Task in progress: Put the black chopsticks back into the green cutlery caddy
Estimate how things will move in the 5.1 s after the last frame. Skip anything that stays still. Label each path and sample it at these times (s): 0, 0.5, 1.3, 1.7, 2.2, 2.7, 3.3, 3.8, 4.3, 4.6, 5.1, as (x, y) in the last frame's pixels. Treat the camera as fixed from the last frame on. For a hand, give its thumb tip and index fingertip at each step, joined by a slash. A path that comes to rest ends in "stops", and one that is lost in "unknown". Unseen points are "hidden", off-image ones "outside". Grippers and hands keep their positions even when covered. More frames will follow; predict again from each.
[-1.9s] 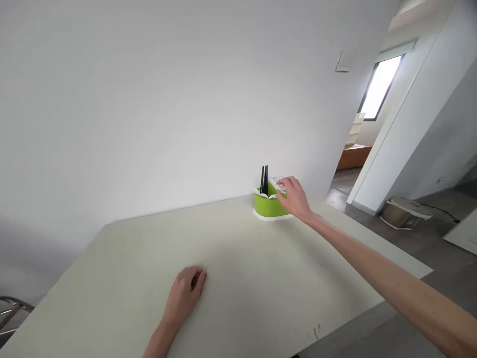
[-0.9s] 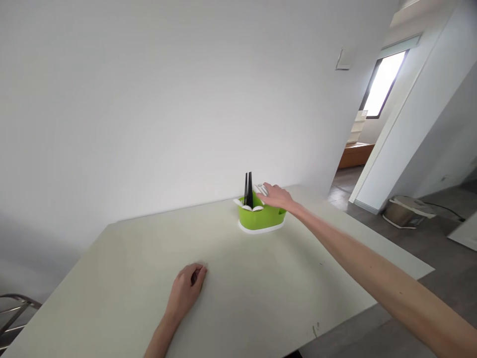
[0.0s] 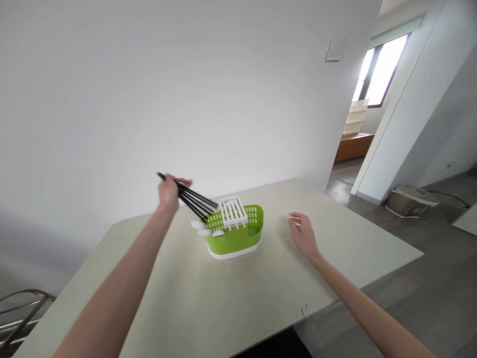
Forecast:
black chopsticks: (188, 197) (126, 265) (124, 303) (127, 306) (128, 316) stops
white soup spoons: (206, 231) (206, 231) (206, 231) (206, 231) (210, 233) (218, 226) (178, 203) (154, 275) (158, 284) stops
left hand: (168, 176)/(173, 180) (137, 224)/(134, 228) (144, 257)/(142, 261) (145, 259)/(141, 261) (201, 226)/(200, 221) (221, 227)/(218, 228) (158, 186)/(173, 199) (168, 242)/(153, 259) (170, 251)/(160, 264) (168, 249)/(158, 257) (251, 233)/(248, 212)
right hand: (290, 219)/(289, 216) (288, 239)/(287, 235) (289, 241)/(288, 237) stops

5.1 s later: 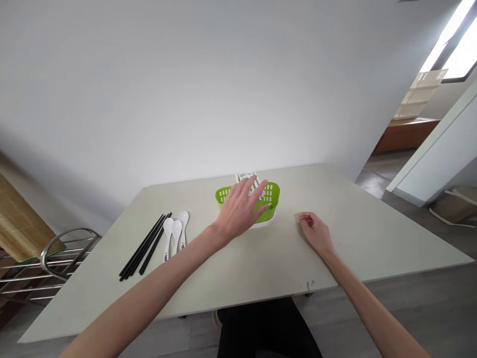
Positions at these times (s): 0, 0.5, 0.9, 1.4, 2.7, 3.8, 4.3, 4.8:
green cutlery caddy: (250, 203) (204, 191) (178, 189) (174, 190) stops
white soup spoons: (175, 235) (175, 235) (175, 235) (175, 235) (175, 235) (178, 233) (178, 230) (226, 222)
left hand: (262, 202)/(262, 182) (201, 183)/(202, 172) (175, 184)/(176, 170) (233, 235)/(232, 221) (233, 236)/(234, 224) (182, 256)/(183, 233) (189, 253)/(192, 233) (241, 243)/(240, 226)

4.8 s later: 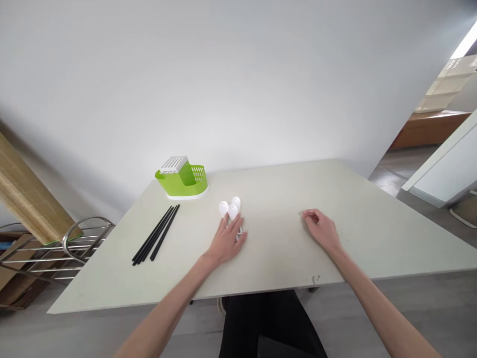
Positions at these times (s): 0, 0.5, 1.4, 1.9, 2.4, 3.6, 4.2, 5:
green cutlery caddy: (182, 181) (182, 181) (182, 181) (182, 181) (185, 181) (247, 179) stops
black chopsticks: (157, 234) (157, 234) (182, 224) (240, 228) (240, 235) stops
pair of black chopsticks: hidden hidden hidden hidden hidden hidden (236, 236) (210, 217)
white soup spoons: (231, 214) (279, 214) (279, 221) stops
left hand: (246, 235)/(245, 218) (298, 237)/(293, 217) (183, 243)/(188, 226) (249, 247)/(249, 227) (176, 176)/(172, 164) (238, 182)/(238, 166) (235, 233)/(233, 223) (205, 222)/(204, 225)

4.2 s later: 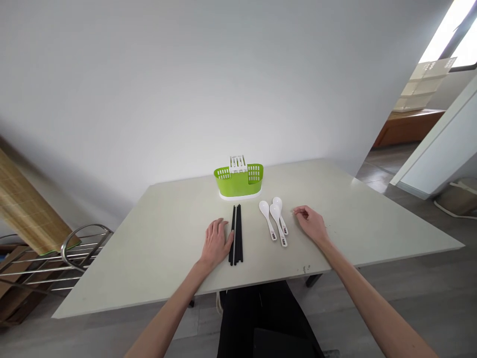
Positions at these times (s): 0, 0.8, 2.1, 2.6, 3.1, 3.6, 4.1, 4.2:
pair of black chopsticks: (233, 235) (208, 218) (219, 219) (214, 224) (219, 224) (197, 141) (226, 158) (226, 158)
left hand: (232, 232)/(230, 223) (203, 223)/(202, 226) (223, 221)/(225, 224) (218, 226)/(219, 229) (223, 221)/(225, 229) (203, 145)/(201, 149) (231, 163)/(227, 166) (230, 162)/(226, 164)
right hand: (299, 214)/(295, 212) (298, 213)/(294, 213) (235, 232)/(226, 241) (232, 239)/(227, 254) (242, 243)/(233, 253) (312, 217)/(312, 217) (307, 221)/(304, 224) (307, 221)/(304, 224)

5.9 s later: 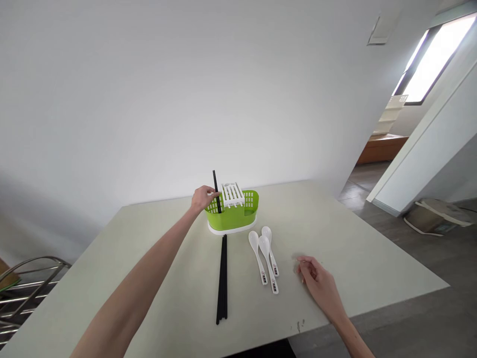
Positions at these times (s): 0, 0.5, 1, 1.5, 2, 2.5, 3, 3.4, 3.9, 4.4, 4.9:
pair of black chopsticks: hidden hidden (222, 281) (207, 283) (186, 270) (177, 257) (187, 209) (230, 225) (234, 241) (234, 241) (199, 183)
left hand: (221, 192)/(216, 194) (216, 188)/(214, 186) (224, 260)/(221, 259) (214, 269)/(209, 269) (170, 288)/(177, 291) (164, 268)/(165, 275) (190, 209)/(185, 208) (225, 218)/(226, 218) (230, 235)/(231, 232) (227, 230)/(229, 230) (200, 179)/(198, 180)
right hand: (300, 263)/(297, 265) (301, 264)/(298, 264) (303, 264)/(300, 265) (305, 266)/(301, 266) (305, 266)/(301, 266) (307, 266)/(302, 265) (306, 267)/(301, 266) (266, 260)/(257, 254) (255, 270)/(243, 267) (263, 275)/(251, 262) (308, 262)/(308, 251)

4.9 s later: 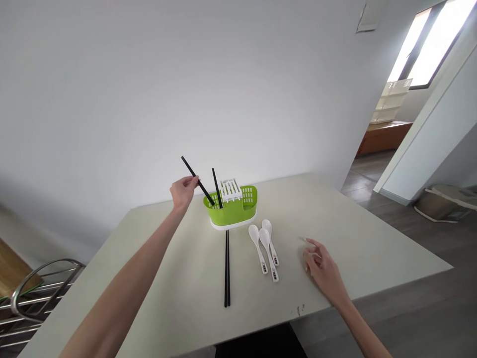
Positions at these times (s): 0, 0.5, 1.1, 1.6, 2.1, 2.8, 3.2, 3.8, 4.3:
black chopsticks: (227, 268) (227, 268) (229, 266) (214, 253) (228, 249) (198, 209) (202, 183) (210, 187) (215, 191)
pair of black chopsticks: (198, 181) (212, 188) stops
left hand: (198, 177)/(196, 178) (213, 187)/(211, 188) (230, 252)/(224, 249) (209, 259)/(210, 264) (233, 252)/(236, 252) (194, 203)/(195, 204) (203, 181)/(199, 182) (209, 189)/(205, 189) (187, 229)/(191, 236)
right hand: (306, 250)/(306, 240) (305, 251)/(303, 243) (306, 251)/(303, 246) (304, 253)/(300, 250) (245, 281)/(233, 282) (274, 267)/(264, 254) (298, 249)/(295, 247) (297, 249)/(293, 249) (276, 252)/(280, 252)

